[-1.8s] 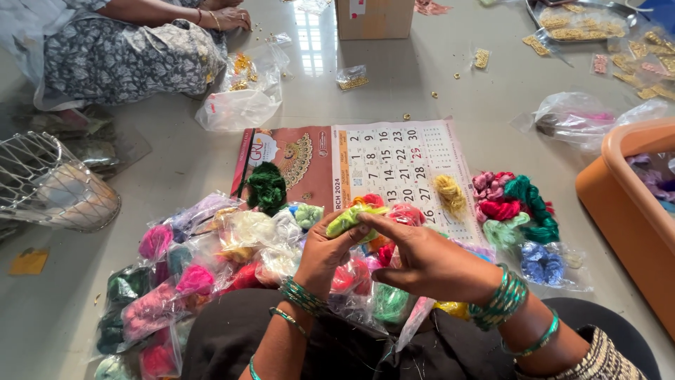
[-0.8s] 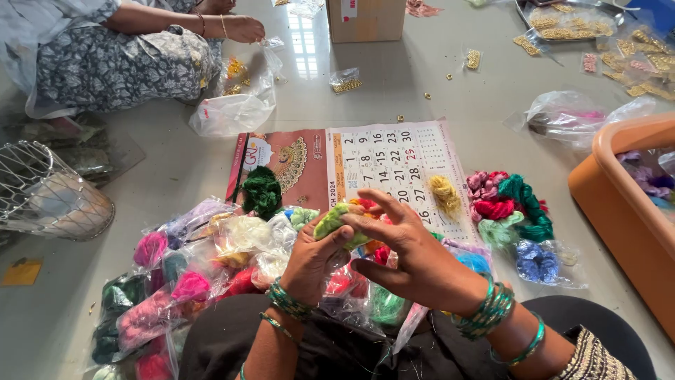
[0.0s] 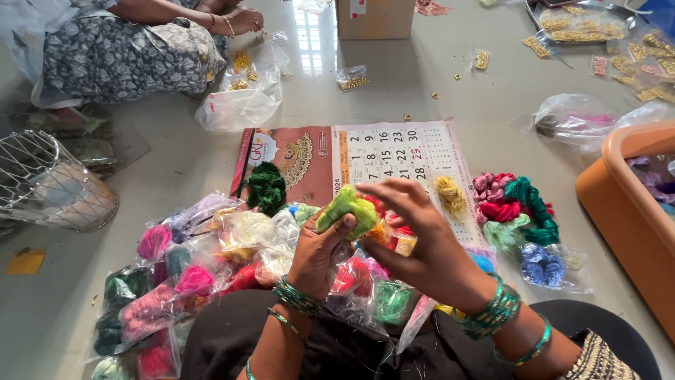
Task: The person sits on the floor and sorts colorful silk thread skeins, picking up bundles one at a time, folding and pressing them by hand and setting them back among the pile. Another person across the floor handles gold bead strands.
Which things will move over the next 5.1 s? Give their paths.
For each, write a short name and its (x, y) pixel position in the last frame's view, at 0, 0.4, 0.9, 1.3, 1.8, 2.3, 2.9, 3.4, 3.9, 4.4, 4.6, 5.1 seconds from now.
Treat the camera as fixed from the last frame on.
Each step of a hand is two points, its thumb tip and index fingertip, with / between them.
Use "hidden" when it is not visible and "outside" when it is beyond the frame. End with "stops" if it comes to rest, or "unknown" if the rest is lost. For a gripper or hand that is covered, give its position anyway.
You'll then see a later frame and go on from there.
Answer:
lime green thread in small bag: (348, 213) (344, 220) (362, 224) (384, 217) (374, 226) (382, 200) (308, 191) (317, 199) stops
small clear plastic pouch: hidden hidden hidden hidden hidden hidden hidden hidden (341, 213) (353, 210) (359, 210) (363, 237)
left hand: (348, 216)/(352, 209) (353, 221)/(356, 210) (349, 214)/(371, 211) (369, 228)/(368, 205) (366, 226)/(369, 216) (270, 205)/(283, 196) (267, 211)/(262, 198) (293, 208)/(289, 191) (336, 213)/(330, 197) (340, 203)/(339, 194) (356, 209)/(358, 205) (376, 254)/(374, 230)
right hand: (367, 245)/(364, 186) (365, 268)/(349, 211) (382, 228)/(376, 215) (399, 215)/(391, 206) (390, 227)/(377, 215) (394, 193)/(393, 193) (317, 195)/(314, 194) (390, 155)/(382, 145) (368, 220)/(364, 192) (385, 201)/(383, 180) (381, 209)/(379, 177) (380, 240)/(356, 225)

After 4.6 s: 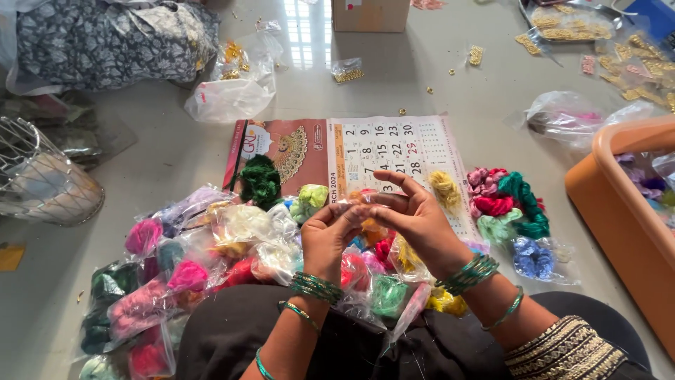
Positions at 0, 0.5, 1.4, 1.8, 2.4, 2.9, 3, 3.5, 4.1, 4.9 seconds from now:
pale gold thread skein: (444, 189) (444, 189) (422, 186) (407, 183) (407, 205) (397, 208) (395, 211) (389, 215) (366, 223) (369, 217)
small clear plastic pouch: (356, 208) (360, 236) (354, 211) (355, 211) (366, 215) (370, 218) (369, 219) (375, 220) (365, 224) (368, 217)
left hand: (353, 207)/(355, 203) (372, 252)/(370, 229) (354, 215)/(352, 216) (354, 212)/(353, 211) (356, 215)/(352, 210) (361, 222)/(360, 212) (363, 223)/(362, 210) (380, 234)/(382, 225) (378, 230)/(380, 213) (368, 223)/(373, 205)
right hand: (379, 208)/(377, 176) (378, 238)/(354, 223) (428, 196)/(425, 198) (424, 172)/(405, 165) (405, 211)/(390, 201) (390, 220)/(388, 191) (386, 221)/(387, 199) (390, 217)/(378, 202) (382, 220)/(377, 212) (378, 227)/(365, 205)

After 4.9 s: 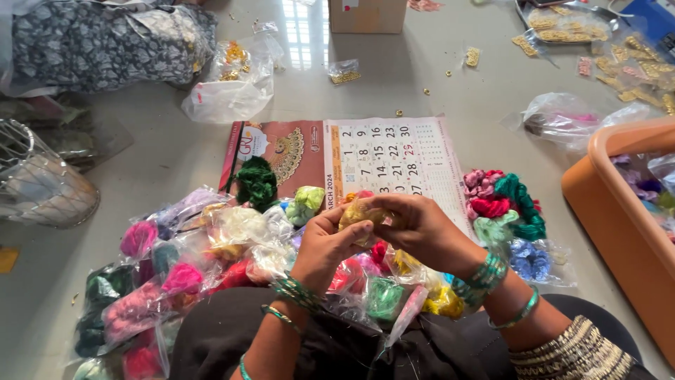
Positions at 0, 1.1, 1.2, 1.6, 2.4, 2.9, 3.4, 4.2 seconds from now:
pale gold thread skein: (364, 218) (366, 235) (372, 231) (366, 229) (360, 228) (420, 200) (430, 212) (435, 219)
small clear plastic pouch: (364, 218) (366, 235) (372, 231) (366, 227) (360, 227) (420, 200) (430, 212) (435, 219)
bagged mustard yellow thread: (405, 261) (405, 261) (405, 261) (405, 261) (405, 261) (405, 261) (405, 261) (400, 241)
left hand: (363, 225)/(368, 206) (369, 233)/(375, 211) (368, 230)/(376, 209) (360, 223)/(370, 200) (350, 211)/(356, 201) (326, 207)/(324, 189) (255, 193)/(258, 180) (338, 303)/(338, 232)
right hand: (373, 229)/(360, 206) (361, 255)/(349, 226) (362, 251)/(353, 227) (363, 255)/(352, 222) (364, 223)/(358, 209) (423, 194)/(423, 195) (429, 219)/(431, 212) (408, 313)/(378, 257)

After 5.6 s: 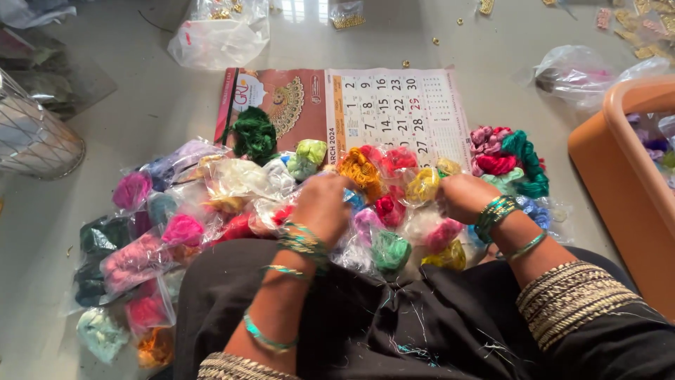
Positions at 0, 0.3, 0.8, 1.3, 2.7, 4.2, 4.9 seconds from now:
clear zip bag: hidden hidden hidden hidden (417, 202) (388, 198) (346, 190)
bagged mint green thread: (389, 250) (395, 253) (387, 245) (384, 234) stops
left hand: (341, 201)/(349, 183) (391, 248)/(375, 218) (363, 218)/(365, 214) (355, 214)/(356, 211) (368, 217)/(381, 204) (371, 178)/(378, 173) (327, 170)/(332, 171)
right hand: (447, 205)/(441, 202) (441, 209)/(424, 188) (426, 262)/(413, 265) (422, 250)/(414, 236) (448, 198)/(439, 195) (416, 195)/(419, 179) (402, 203)/(401, 164)

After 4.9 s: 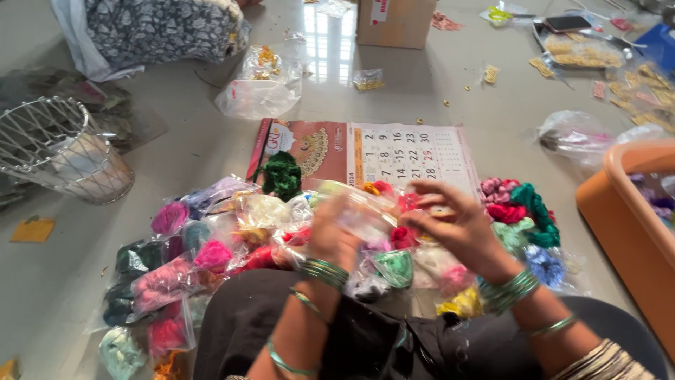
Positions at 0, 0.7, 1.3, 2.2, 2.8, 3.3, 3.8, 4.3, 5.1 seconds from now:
orange thread skein: (371, 190) (371, 196) (419, 169) (338, 294) (409, 188) (385, 229) (363, 201) (371, 207) (386, 191)
clear zip bag: (359, 213) (312, 191) (310, 196) (315, 202) (356, 213) (356, 213) (354, 202) (376, 202) (381, 191)
left hand: (343, 193)/(346, 196) (274, 165)/(296, 169) (277, 171)/(300, 175) (282, 170)/(306, 167) (329, 185)/(351, 189) (326, 188)/(344, 189) (334, 188)/(344, 184) (355, 193)/(370, 199) (375, 199)/(379, 186)
right hand: (409, 221)/(409, 187) (378, 184)/(389, 192) (447, 167)/(424, 151) (336, 298)/(324, 291) (442, 160)/(407, 161) (387, 244)/(375, 221) (373, 216)/(382, 190) (372, 255)/(362, 200) (429, 175)/(403, 172)

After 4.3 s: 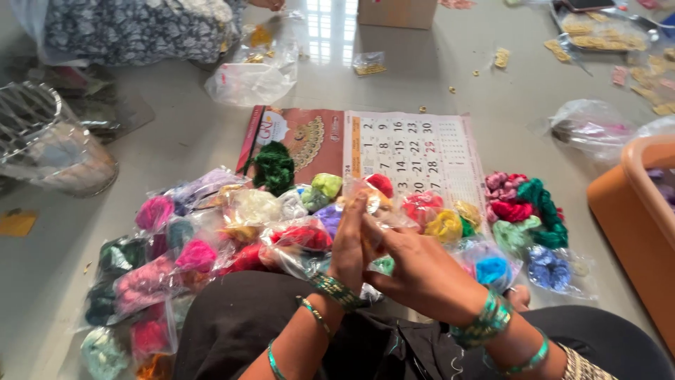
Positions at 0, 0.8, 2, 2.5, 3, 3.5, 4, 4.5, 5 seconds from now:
orange thread skein: (369, 220) (385, 205) (491, 205) (478, 213) (467, 219) (467, 219) (467, 219) (467, 219) hidden
clear zip bag: (376, 211) (381, 201) (495, 201) (480, 211) (468, 220) (468, 220) (468, 220) (468, 220) hidden
dark green thread skein: (273, 167) (273, 167) (273, 167) (273, 167) (273, 167) (273, 167) (273, 167) (273, 167) (294, 150)
clear plastic pouch: hidden hidden hidden hidden hidden hidden (413, 224) (385, 195) (360, 187)
bagged mint green thread: (382, 265) (382, 265) (382, 265) (378, 251) (363, 250) (368, 250) hidden hidden hidden
left hand: (353, 200)/(370, 207) (374, 211)/(379, 196) (378, 239)/(373, 217) (361, 235)/(362, 239) (337, 241)/(340, 237) (347, 252)/(354, 246) (401, 235)/(398, 228) (382, 216)/(378, 201) (334, 201)/(336, 186)
right hand: (369, 275)/(358, 214) (434, 191)/(405, 184) (494, 212)/(488, 214) (444, 226)/(454, 232) (414, 291)/(402, 267) (407, 271)/(401, 253) (421, 196)/(415, 201) (296, 177)/(301, 162) (314, 138)/(316, 143)

